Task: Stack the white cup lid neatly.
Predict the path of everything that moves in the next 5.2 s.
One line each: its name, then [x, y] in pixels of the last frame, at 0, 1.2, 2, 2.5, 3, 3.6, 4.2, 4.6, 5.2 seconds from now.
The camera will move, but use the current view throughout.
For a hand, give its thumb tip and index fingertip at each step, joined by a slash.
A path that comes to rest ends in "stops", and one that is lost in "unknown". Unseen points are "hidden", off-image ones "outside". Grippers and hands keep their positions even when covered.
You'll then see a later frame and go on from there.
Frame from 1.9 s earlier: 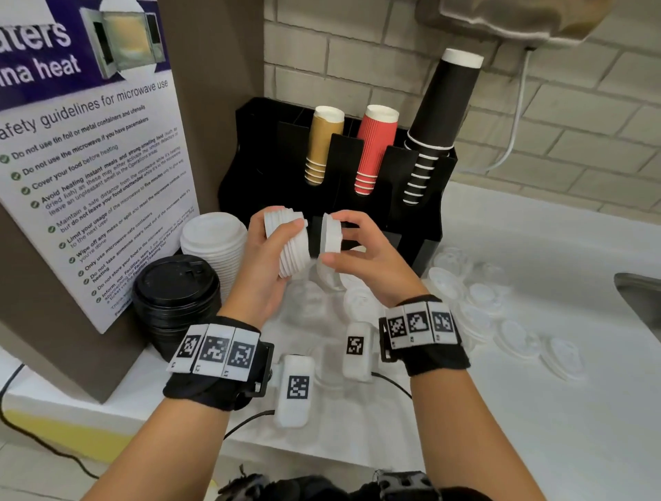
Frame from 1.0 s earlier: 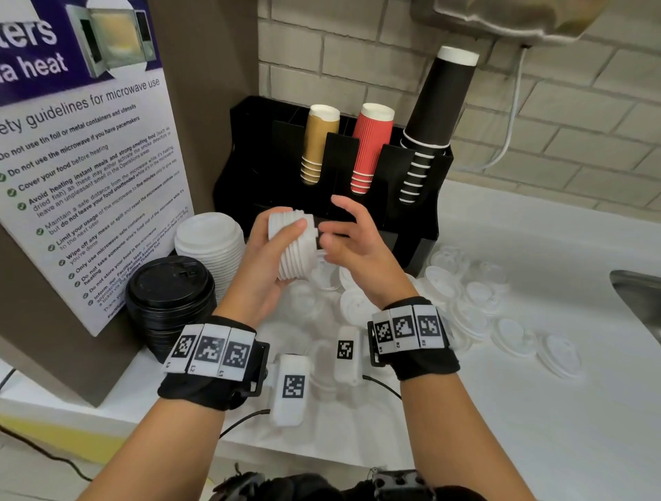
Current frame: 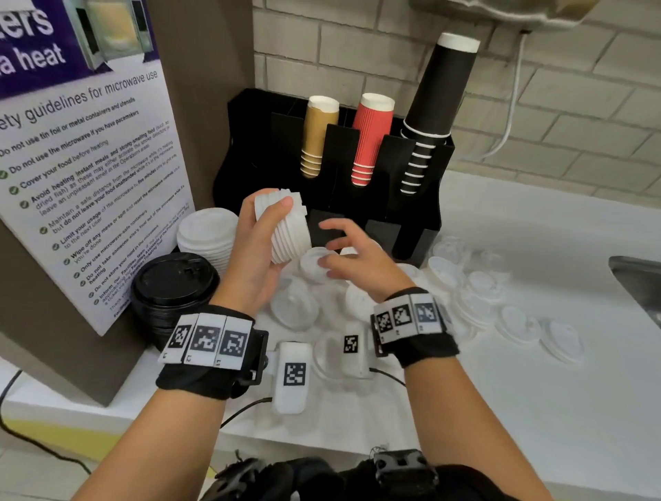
short stack of white lids: [284, 226] [301, 235] [306, 237] [312, 243] [290, 228] [300, 237] [325, 250] [322, 247] [286, 220]
white cup lid: [294, 307] [336, 252] [329, 228] hidden hidden hidden hidden hidden hidden
white cup lid: [329, 355] [329, 355] [329, 355] [329, 355] [332, 360] [353, 259] [353, 252] [350, 248] hidden
left hand: [288, 199]/[281, 189] [312, 212]/[297, 198] [316, 211]/[313, 201] [325, 222]/[317, 206] [295, 207]/[282, 195] [309, 215]/[297, 202] [344, 231]/[328, 213] [335, 231]/[324, 211] [298, 202]/[277, 187]
right hand: [318, 258]/[318, 225] [337, 229]/[338, 229] [326, 240]/[325, 201] [330, 250]/[334, 208] [346, 387]/[315, 334] [348, 257]/[349, 233] [351, 252]/[343, 218] [345, 252]/[342, 219] [313, 292]/[322, 293]

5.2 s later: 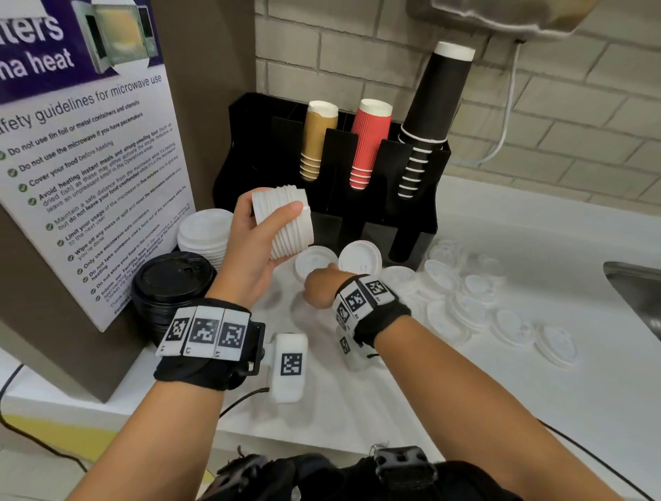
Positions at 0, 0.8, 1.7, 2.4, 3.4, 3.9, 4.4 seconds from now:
short stack of white lids: [284, 221] [320, 251] [323, 254] [319, 303] [316, 316] [316, 315] [316, 329]
white cup lid: [314, 262] [356, 253] [345, 248] hidden hidden hidden hidden
large white cup lid: [359, 258] [359, 258] [359, 258] [359, 258] [333, 263] [337, 228] [224, 205]
left hand: [296, 203]/[276, 188] [338, 236]/[323, 217] [330, 232]/[325, 226] [323, 265]/[330, 284] [320, 332]/[318, 277] [320, 328]/[319, 280] [322, 329]/[320, 298]
right hand: [310, 293]/[319, 295] [373, 256]/[359, 236] [343, 247]/[344, 215] [310, 289]/[331, 270] [329, 278]/[333, 283] [362, 226]/[352, 197] [255, 211]/[233, 182]

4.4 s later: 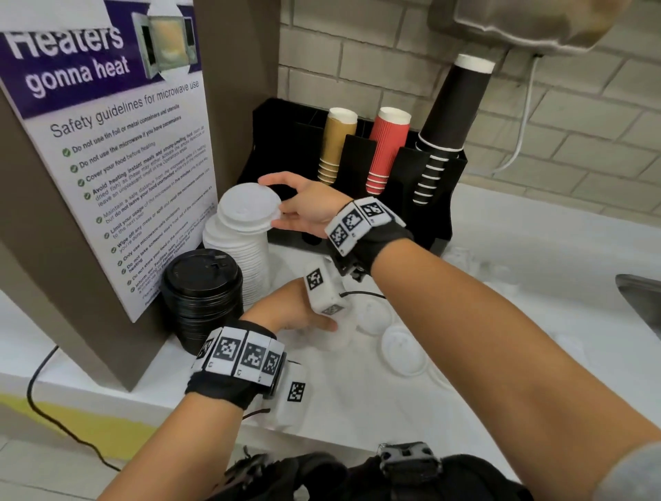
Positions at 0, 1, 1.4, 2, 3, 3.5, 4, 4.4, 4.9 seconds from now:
short stack of white lids: [333, 329] [332, 323] [334, 317] [336, 318] [334, 317] [335, 318] [338, 313] [339, 313] [350, 317]
large white cup lid: [249, 206] [230, 223] stops
white cup lid: [403, 351] [403, 351] [403, 351] [403, 351] [348, 302] [341, 303] hidden hidden hidden
white cup lid: [373, 315] [373, 315] [373, 315] [373, 315] hidden hidden [372, 307] [384, 278] [361, 296]
left hand: [339, 329]/[337, 299] [339, 326]/[327, 288] [333, 333]/[334, 283] [328, 342]/[333, 291] [336, 341]/[338, 291] [330, 337]/[330, 290] [333, 337]/[333, 288] [335, 334]/[340, 286] [352, 333]/[350, 288]
right hand: [279, 212]/[259, 183] [231, 221]/[236, 199] [380, 322]/[390, 297] [403, 337]/[389, 316] [335, 315]/[344, 295] [336, 318]/[331, 302] [371, 327]/[359, 288] [373, 302]/[373, 262] [358, 316]/[386, 300]

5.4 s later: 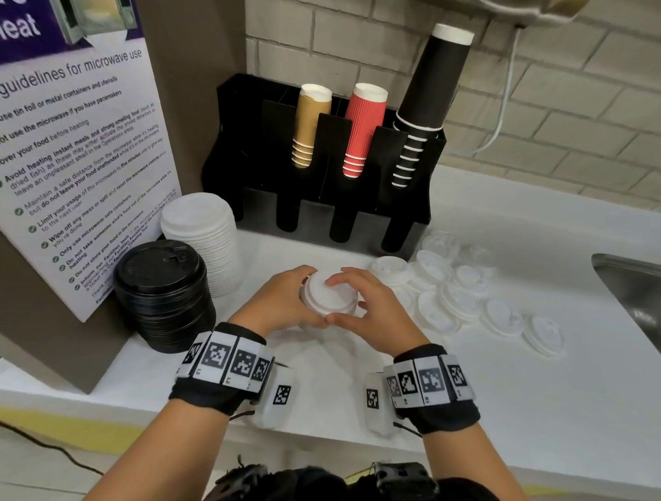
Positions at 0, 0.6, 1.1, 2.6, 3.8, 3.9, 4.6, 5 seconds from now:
short stack of white lids: [327, 307] [332, 301] [333, 298] [344, 297] [342, 300] [342, 301] [342, 296] [347, 295]
white cup lid: [390, 271] [386, 268] [377, 244] [349, 278] hidden hidden hidden hidden
white cup lid: [403, 301] [403, 301] [403, 301] hidden [357, 275] [353, 278] [348, 280] hidden
left hand: [330, 324]/[326, 281] [331, 326]/[329, 273] [332, 316]/[326, 269] [344, 319]/[333, 272] [348, 316]/[339, 271] [347, 317]/[339, 271] [346, 318]/[337, 272] [357, 309]/[345, 254]
right hand: [327, 316]/[325, 283] [380, 271]/[388, 246] [366, 256]/[375, 234] [352, 279]/[349, 257] [347, 286]/[358, 261] [343, 287]/[354, 262] [335, 295]/[336, 259] [403, 334]/[409, 299]

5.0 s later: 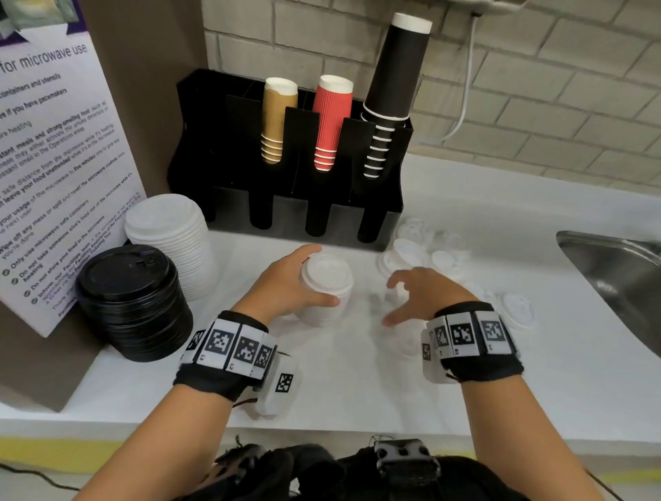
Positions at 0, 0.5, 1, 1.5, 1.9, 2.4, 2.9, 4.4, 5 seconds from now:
short stack of white lids: [325, 287] [335, 288] [335, 288] [332, 294] [332, 295] [341, 287] [353, 281] [361, 282] [358, 285]
white cup lid: hidden [398, 329] [387, 276] [336, 269] [334, 271] hidden hidden hidden hidden
white cup lid: hidden hidden hidden hidden hidden [431, 282] [415, 247] hidden hidden
white cup lid: hidden hidden hidden hidden hidden [419, 299] [419, 299] [418, 280] [375, 258]
left hand: [336, 301]/[322, 247] [344, 302]/[330, 258] [344, 302]/[331, 256] [342, 304]/[329, 257] [344, 304]/[331, 253] [350, 302]/[339, 255] [361, 296]/[347, 252] [370, 293]/[358, 248] [371, 294]/[357, 250]
right hand: [383, 322]/[387, 287] [401, 355]/[398, 312] [382, 289]/[391, 263] [328, 280]/[332, 251] [324, 289]/[329, 253] [419, 284]/[439, 275] [408, 253]/[418, 240] [409, 303]/[414, 265] [365, 274]/[387, 260]

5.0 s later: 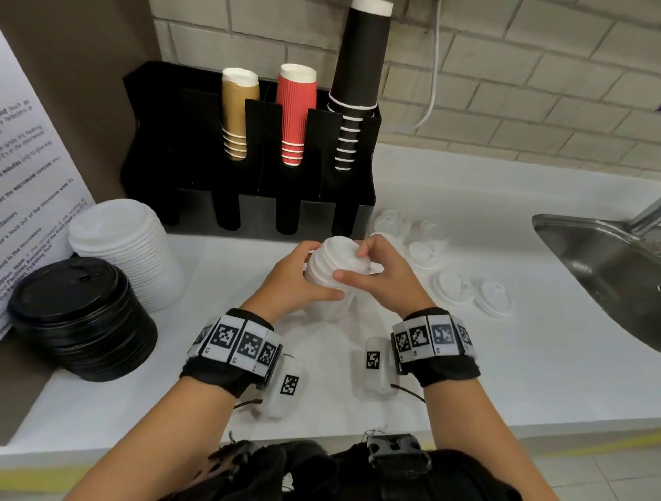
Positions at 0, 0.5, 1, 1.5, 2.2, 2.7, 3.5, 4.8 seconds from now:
short stack of white lids: [330, 284] [333, 284] [335, 277] [335, 278] [333, 284] [335, 283] [337, 277] [359, 271]
white cup lid: [384, 246] [384, 246] [386, 238] [391, 214] [340, 256] [339, 256] hidden hidden
left hand: [344, 293]/[328, 247] [343, 292]/[331, 249] [345, 290]/[328, 241] [345, 291]/[332, 245] [346, 290]/[331, 246] [347, 287]/[332, 246] [344, 293]/[329, 247] [365, 287]/[349, 244]
right hand: [336, 273]/[358, 257] [329, 287]/[325, 251] [374, 234]/[386, 231] [372, 222]/[392, 193] [334, 279]/[338, 249] [337, 284]/[335, 258] [364, 278]/[356, 253] [413, 261]/[425, 248]

